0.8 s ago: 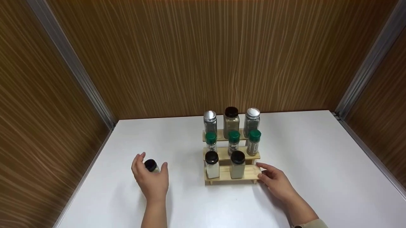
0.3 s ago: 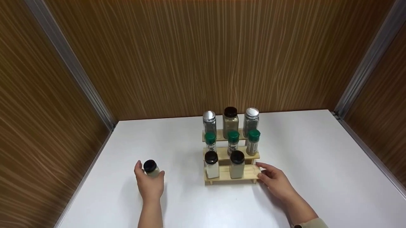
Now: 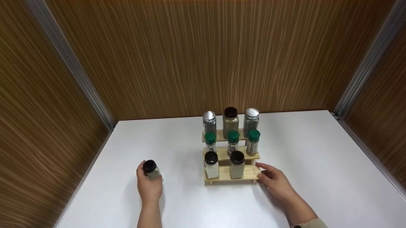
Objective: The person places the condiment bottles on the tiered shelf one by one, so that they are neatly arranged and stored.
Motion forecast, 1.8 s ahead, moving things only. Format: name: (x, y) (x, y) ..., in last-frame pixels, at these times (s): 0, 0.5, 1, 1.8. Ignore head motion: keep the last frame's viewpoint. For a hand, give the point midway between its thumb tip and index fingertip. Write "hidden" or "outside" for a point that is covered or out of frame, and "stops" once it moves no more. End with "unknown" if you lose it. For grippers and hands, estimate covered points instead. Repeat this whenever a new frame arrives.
black-capped glass spice bottle: (152, 170) (153, 171) (154, 170) (179, 152)
left hand: (154, 167) (154, 167) (155, 165) (180, 146)

